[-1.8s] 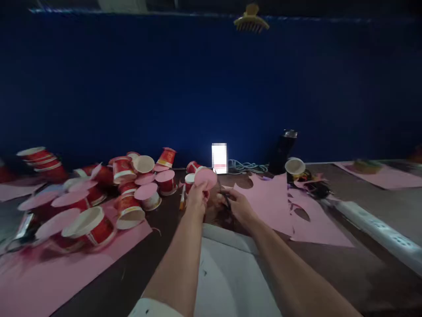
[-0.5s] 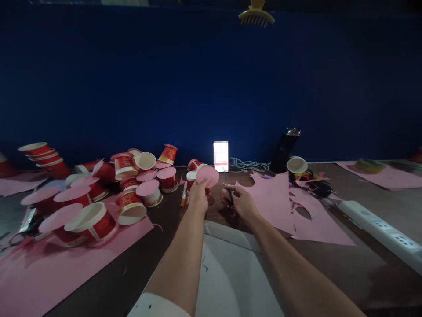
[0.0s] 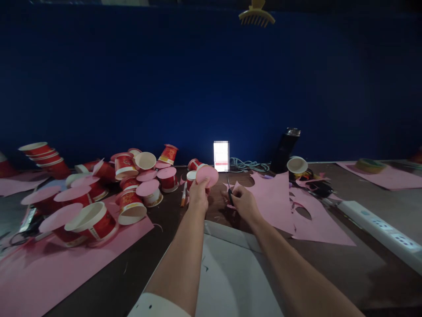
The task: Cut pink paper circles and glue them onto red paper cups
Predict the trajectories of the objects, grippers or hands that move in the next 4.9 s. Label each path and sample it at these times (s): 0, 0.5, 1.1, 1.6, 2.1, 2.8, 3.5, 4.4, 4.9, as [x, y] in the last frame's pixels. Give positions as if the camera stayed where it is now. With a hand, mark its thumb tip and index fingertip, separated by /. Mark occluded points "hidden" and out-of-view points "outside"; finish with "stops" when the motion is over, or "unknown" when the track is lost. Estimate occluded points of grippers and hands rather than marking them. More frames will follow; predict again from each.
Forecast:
pink paper circle: [207, 176] [208, 176] [224, 182] [224, 184] [219, 188] [218, 195] [218, 196] [222, 191] [218, 186]
black-handled scissors: [230, 193] [229, 193] [229, 197] [228, 198] [238, 189] [247, 194] [246, 193] [241, 193] [246, 194]
left hand: [210, 177]/[205, 176] [212, 177]/[206, 176] [227, 183]/[224, 182] [228, 184]/[225, 182] [221, 189]/[217, 185] [217, 198]/[211, 185] [215, 198]/[210, 189] [217, 193]/[218, 186] [215, 188]/[215, 185]
right hand: [224, 192]/[233, 198] [225, 194]/[233, 200] [228, 201]/[230, 199] [228, 202]/[230, 194] [239, 195]/[241, 191] [247, 196]/[251, 192] [248, 195]/[251, 189] [238, 192]/[237, 190] [249, 200]/[252, 195]

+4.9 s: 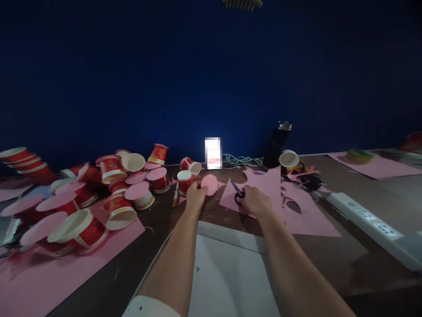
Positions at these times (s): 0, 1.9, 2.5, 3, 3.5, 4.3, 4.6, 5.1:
pink paper circle: [210, 185] [205, 171] stops
black-handled scissors: [238, 192] hidden [217, 192] stops
left hand: [207, 187]/[207, 184] [203, 175]/[202, 180] stops

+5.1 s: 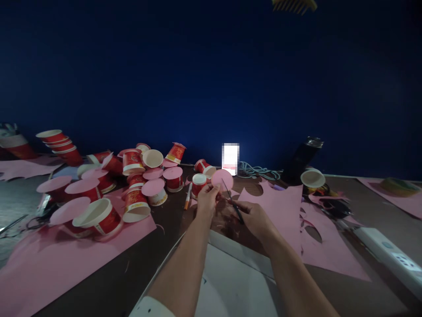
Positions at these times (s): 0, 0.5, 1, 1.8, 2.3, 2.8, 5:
pink paper circle: [222, 182] [224, 184] [227, 192] [228, 200] stops
black-handled scissors: [234, 205] [238, 207] [262, 203] stops
purple and white glue stick: [279, 188] [279, 188] [279, 188] [279, 188] [281, 174] [284, 157] [244, 190]
left hand: [222, 183]/[217, 188] [222, 184]/[218, 188] [224, 195]/[223, 195] [223, 197]/[216, 189] [221, 197]/[220, 189] [222, 196]/[221, 189] [231, 200]/[228, 193]
right hand: [230, 209]/[226, 209] [234, 211]/[230, 206] [257, 211]/[254, 213] [263, 197]/[261, 192] [278, 189]/[278, 186] [283, 154]/[287, 151] [239, 189]/[236, 192]

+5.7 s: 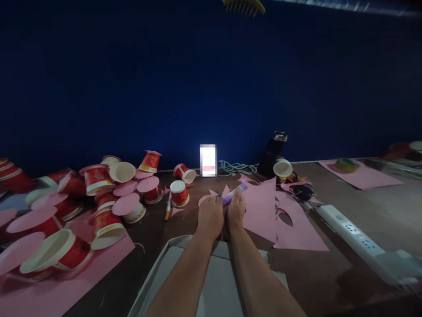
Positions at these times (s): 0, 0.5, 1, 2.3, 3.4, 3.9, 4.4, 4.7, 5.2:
pink paper circle: [204, 201] [204, 201] [204, 201] [209, 207] [212, 206] [212, 207] [213, 208] [213, 208] [207, 206]
purple and white glue stick: [237, 192] [236, 188] [229, 191] [222, 195] [224, 193] [224, 194] [220, 195] [217, 196] [216, 197]
purple glue stick cap: [225, 202] [199, 202] hidden hidden hidden hidden hidden hidden hidden
left hand: [225, 205]/[222, 204] [200, 206]/[195, 203] [200, 207]/[197, 198] [210, 211]/[207, 202] [210, 208]/[210, 203] [209, 209]/[210, 203] [212, 211]/[213, 204] [212, 208]/[214, 206] [203, 204]/[204, 204]
right hand: [239, 188]/[230, 193] [239, 185]/[229, 188] [227, 185]/[222, 193] [222, 188]/[217, 196] [224, 186]/[219, 193] [221, 189]/[217, 195] [218, 190]/[215, 196] [216, 192]/[212, 197] [210, 198]/[212, 201]

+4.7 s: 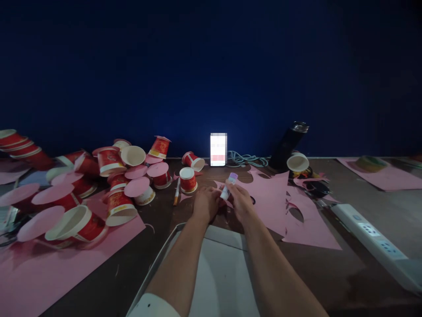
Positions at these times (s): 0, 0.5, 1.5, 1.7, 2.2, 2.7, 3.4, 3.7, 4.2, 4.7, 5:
pink paper circle: [222, 197] [216, 194] [211, 194] [211, 194] [212, 200] [210, 195] [213, 201] [213, 198] [213, 189] stops
purple and white glue stick: [229, 185] [227, 187] [213, 190] [213, 192] [223, 185] [211, 191] [235, 183] [243, 183] [250, 185] [242, 185] [242, 187]
left hand: [220, 197]/[222, 195] [211, 192]/[213, 193] [209, 189]/[210, 193] [206, 193]/[209, 195] [206, 194]/[208, 194] [208, 191]/[209, 192] [207, 193]/[208, 194] [209, 190]/[211, 189] stops
right hand: [227, 181]/[222, 186] [221, 187]/[221, 190] [215, 196]/[212, 192] [216, 197]/[215, 196] [222, 188]/[225, 187] [213, 195]/[214, 193] [235, 179]/[234, 184] [247, 177]/[247, 182] [248, 181]/[250, 184] [242, 180]/[243, 185] [242, 181]/[243, 182]

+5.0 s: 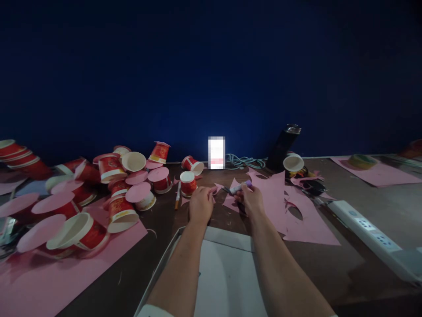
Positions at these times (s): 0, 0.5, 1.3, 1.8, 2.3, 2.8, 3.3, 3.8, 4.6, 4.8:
pink paper circle: [213, 192] [215, 184] [221, 183] [221, 183] [221, 183] [220, 183] [221, 185] stops
purple and white glue stick: [241, 187] [239, 170] stops
left hand: [211, 193]/[213, 190] [215, 192]/[218, 188] [216, 188]/[215, 191] [217, 189]/[216, 194] [218, 190]/[217, 195] [221, 190]/[219, 195] [220, 192]/[219, 197] stops
right hand: [241, 182]/[242, 183] [223, 186]/[223, 193] [223, 187]/[227, 192] [223, 188]/[226, 191] [223, 188]/[225, 192] [222, 188]/[223, 192] [220, 189]/[220, 192] [222, 188]/[222, 191] [226, 183]/[224, 190] [225, 185]/[224, 190]

